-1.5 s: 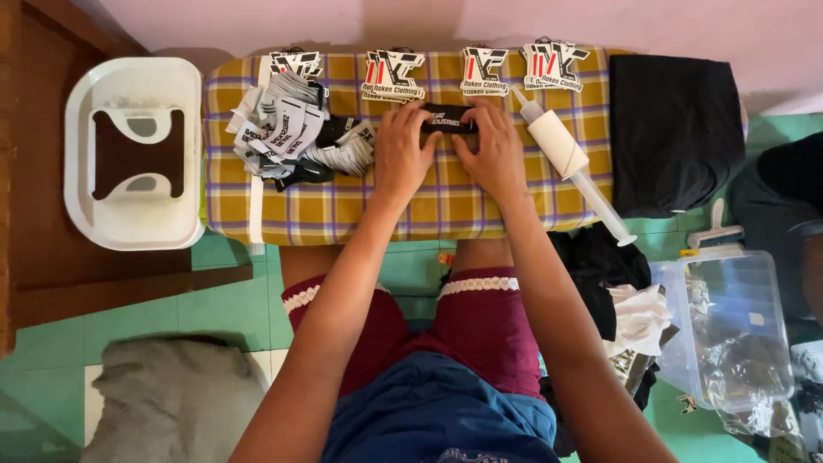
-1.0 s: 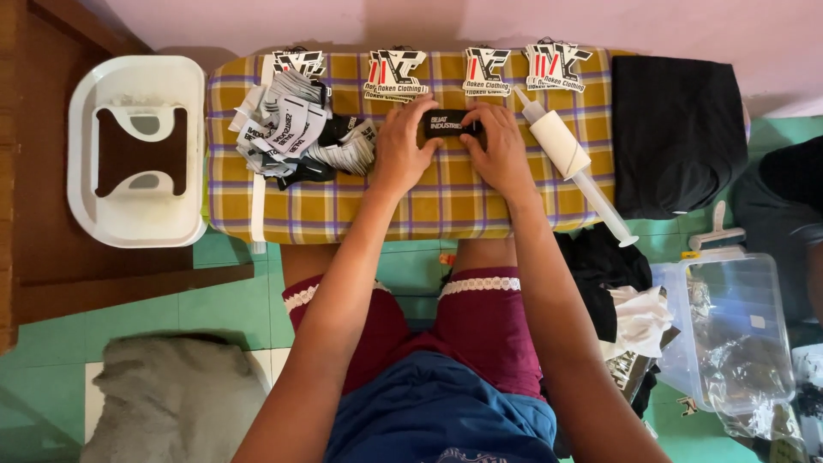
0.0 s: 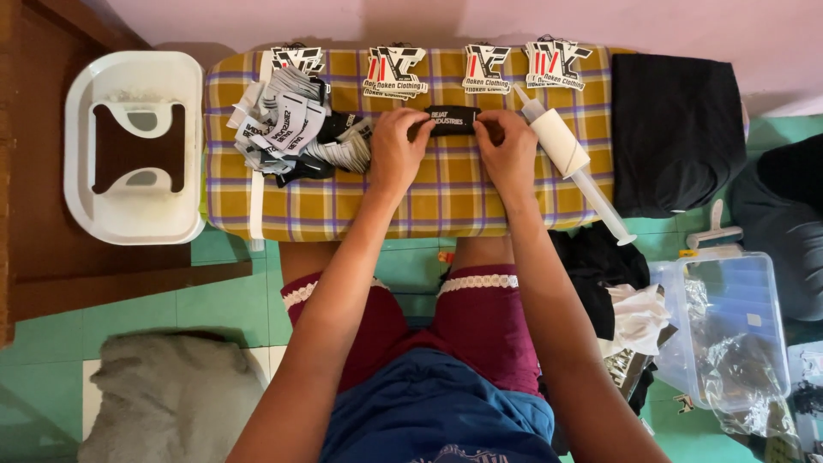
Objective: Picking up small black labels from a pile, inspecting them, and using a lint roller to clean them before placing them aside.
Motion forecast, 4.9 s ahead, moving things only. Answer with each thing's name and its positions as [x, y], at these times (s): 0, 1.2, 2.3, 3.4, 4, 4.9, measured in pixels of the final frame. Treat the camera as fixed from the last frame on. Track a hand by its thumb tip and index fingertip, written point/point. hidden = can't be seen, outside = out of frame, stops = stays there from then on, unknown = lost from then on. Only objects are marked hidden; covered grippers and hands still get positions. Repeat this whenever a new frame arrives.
lint roller with white roll and clear handle: [567, 154] [567, 154] [567, 154] [567, 154] [567, 152] [473, 213]
small black label with white lettering: hidden hidden [452, 187] [449, 191] [450, 188] [449, 206]
left hand: [434, 120]/[430, 120] [301, 138]/[299, 135] [437, 189]/[438, 187] [437, 193]/[437, 186] [441, 214]/[438, 202] [448, 222]/[443, 215]
right hand: [477, 120]/[479, 118] [471, 136]/[468, 127] outside outside [576, 204]/[601, 187] [477, 262]/[471, 255]

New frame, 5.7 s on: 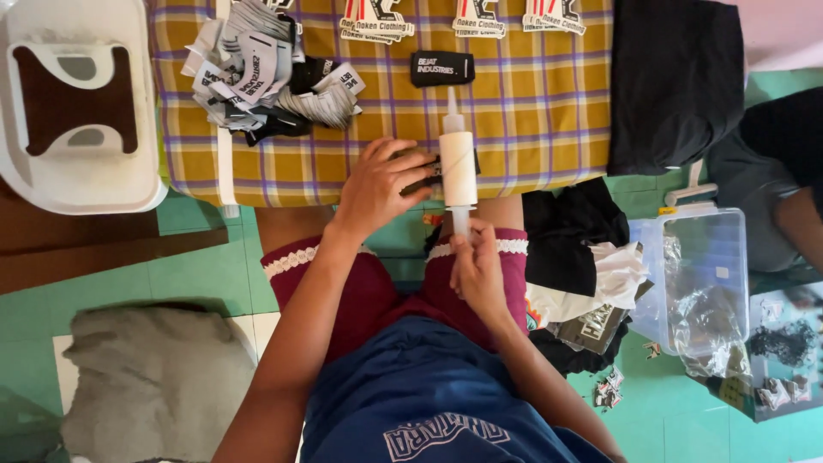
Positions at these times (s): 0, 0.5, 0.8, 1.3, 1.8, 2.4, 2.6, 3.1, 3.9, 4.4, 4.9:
lint roller with white roll and clear handle: [459, 181] [467, 179] [489, 176] [535, 177] [541, 176] [507, 172] [492, 173] [460, 164] [479, 170] [442, 176] [453, 176]
small black label with white lettering: [441, 166] [437, 172] [443, 171] [466, 166] [480, 157] [421, 153] [438, 162] [434, 169] [439, 168] [450, 169] [429, 173]
left hand: [436, 185]/[428, 172] [435, 185]/[428, 174] [434, 186]/[428, 175] [483, 195]/[478, 171] [471, 145]/[481, 142] [419, 158]/[412, 147] [433, 177]/[428, 164] [435, 187]/[423, 171] [425, 179]/[424, 174] [415, 179]/[420, 176] [414, 180]/[420, 176]
right hand: [463, 237]/[463, 225] [470, 236]/[467, 227] [490, 231]/[486, 223] [526, 234]/[529, 219] [531, 234]/[533, 220] [505, 231]/[507, 216] [492, 231]/[493, 214] [465, 230]/[469, 214] [482, 238]/[481, 222] [452, 241]/[452, 220] [458, 243]/[461, 220]

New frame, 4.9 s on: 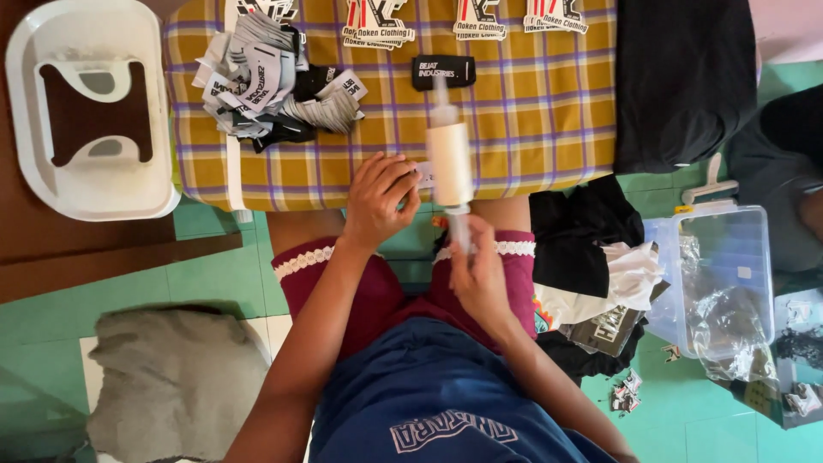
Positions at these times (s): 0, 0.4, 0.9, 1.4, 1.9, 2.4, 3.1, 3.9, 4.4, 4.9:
lint roller with white roll and clear handle: [453, 176] [482, 170] [453, 177] [436, 176] [471, 175] [503, 166] [491, 166] [491, 161] [479, 166] [541, 124]
small black label with white lettering: [428, 174] [439, 171] [430, 175] [453, 169] [432, 173] [436, 168] [449, 168] [436, 172] [436, 174] [446, 157]
left hand: [414, 182]/[420, 178] [415, 181]/[421, 176] [415, 180]/[418, 179] [413, 180]/[415, 178] [410, 182]/[412, 181] [411, 181]/[415, 179] [423, 181]/[455, 165] [407, 179]/[410, 171] [408, 182]/[405, 178] [464, 195]/[465, 166]
right hand: [458, 243]/[462, 220] [483, 238]/[485, 215] [462, 239]/[463, 216] [452, 242]/[452, 220] [472, 247]/[479, 223] [504, 235]/[506, 214] [492, 235]/[493, 213] [477, 243]/[487, 219] [483, 242]/[487, 220] [518, 189]/[535, 164]

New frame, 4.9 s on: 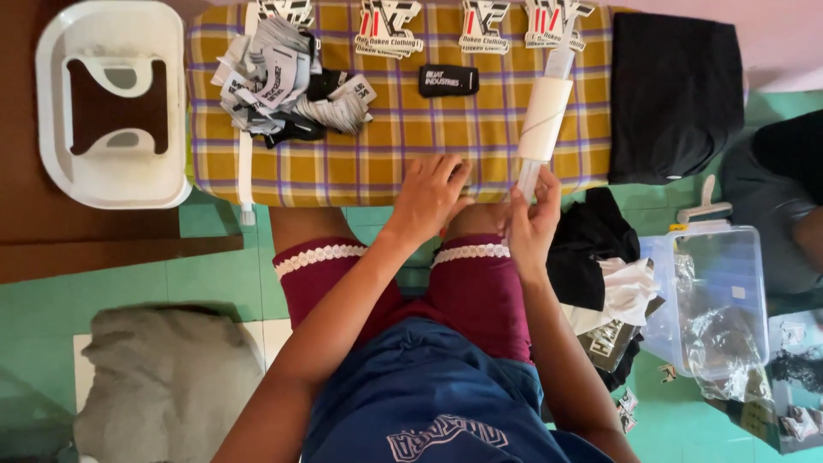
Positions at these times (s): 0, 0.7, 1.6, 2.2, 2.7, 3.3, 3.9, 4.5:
lint roller with white roll and clear handle: [541, 131] [554, 143] [541, 136] [541, 135] [539, 135] [539, 133] [538, 134] [484, 137]
stack of black labels: [447, 81] [447, 81] [447, 81] [447, 81] [449, 81] [452, 82] [456, 117] [447, 138]
small black label with white lettering: [450, 159] [465, 132] [467, 75] [453, 80] [452, 79] hidden hidden hidden
left hand: [466, 198]/[468, 170] [459, 112]/[473, 111] [453, 72]/[456, 50] [440, 93]/[434, 67] [450, 100]/[447, 83] [451, 94]/[457, 74] [456, 138]/[454, 124] [450, 171]/[449, 143]
right hand: [518, 192]/[535, 169] [522, 194]/[540, 175] [514, 185]/[529, 172] [514, 185]/[529, 170] [512, 184]/[527, 171] [511, 181]/[529, 167] [513, 185]/[530, 169] [480, 193]/[495, 170]

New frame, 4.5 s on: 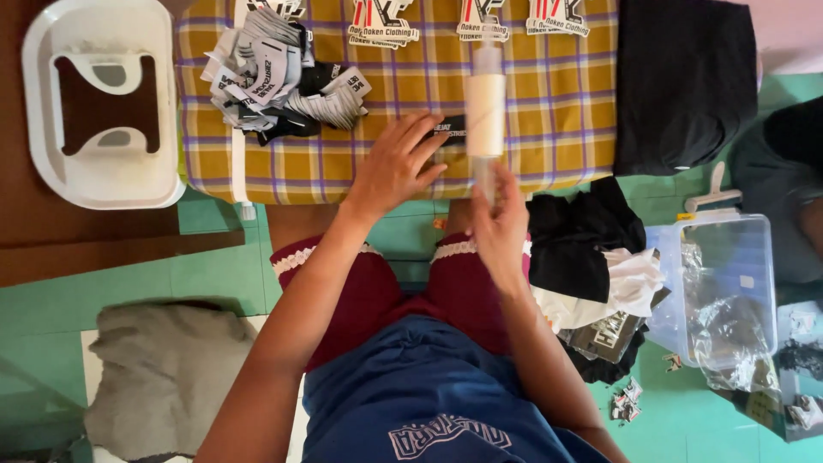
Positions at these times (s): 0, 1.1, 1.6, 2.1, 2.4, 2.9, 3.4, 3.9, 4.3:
lint roller with white roll and clear handle: [485, 129] [484, 127] [558, 137] [579, 144] [582, 144] [556, 133] [493, 131] [423, 152] [498, 136]
stack of black labels: [446, 130] [443, 129] [463, 129] [461, 134] [463, 132] [456, 118] [420, 150] stops
left hand: [450, 165]/[448, 136] [441, 159]/[438, 147] [474, 124]/[481, 103] [468, 122]/[477, 122] [473, 126]/[484, 124] [453, 102]/[446, 82] [402, 145]/[396, 136] [401, 169]/[397, 167] [404, 164]/[400, 162]
right hand: [481, 188]/[497, 164] [487, 191]/[502, 166] [538, 200]/[554, 186] [557, 203]/[572, 191] [558, 202]/[573, 191] [538, 197]/[552, 183] [491, 198]/[504, 171] [435, 216]/[443, 193] [486, 213]/[500, 192]

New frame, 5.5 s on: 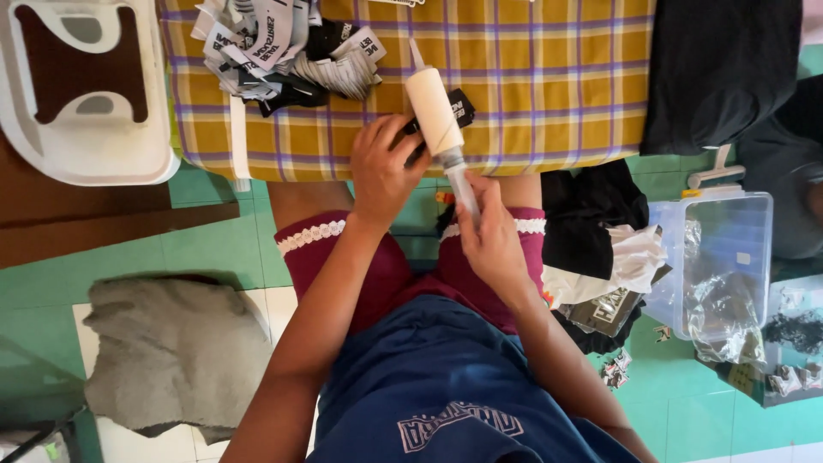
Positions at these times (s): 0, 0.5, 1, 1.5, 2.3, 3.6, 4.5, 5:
lint roller with white roll and clear handle: [440, 125] [466, 113] [514, 100] [491, 103] [564, 142] [601, 148] [604, 156] [520, 139]
stack of black labels: [441, 116] [432, 122] [443, 117] [443, 118] [445, 118] [467, 18] stops
small black label with white lettering: hidden hidden hidden hidden hidden hidden [489, 122] [474, 137]
left hand: [431, 140]/[423, 135] [434, 141]/[424, 135] [433, 140]/[426, 133] [434, 142]/[425, 136] [446, 141]/[440, 125] [291, 68]/[281, 28] [463, 119]/[443, 111] [466, 141]/[463, 133]
right hand: [463, 205]/[472, 175] [480, 205]/[489, 178] [508, 194]/[522, 168] [507, 192]/[515, 162] [546, 197]/[572, 176] [571, 198]/[600, 181] [573, 203]/[601, 190] [507, 207]/[531, 179]

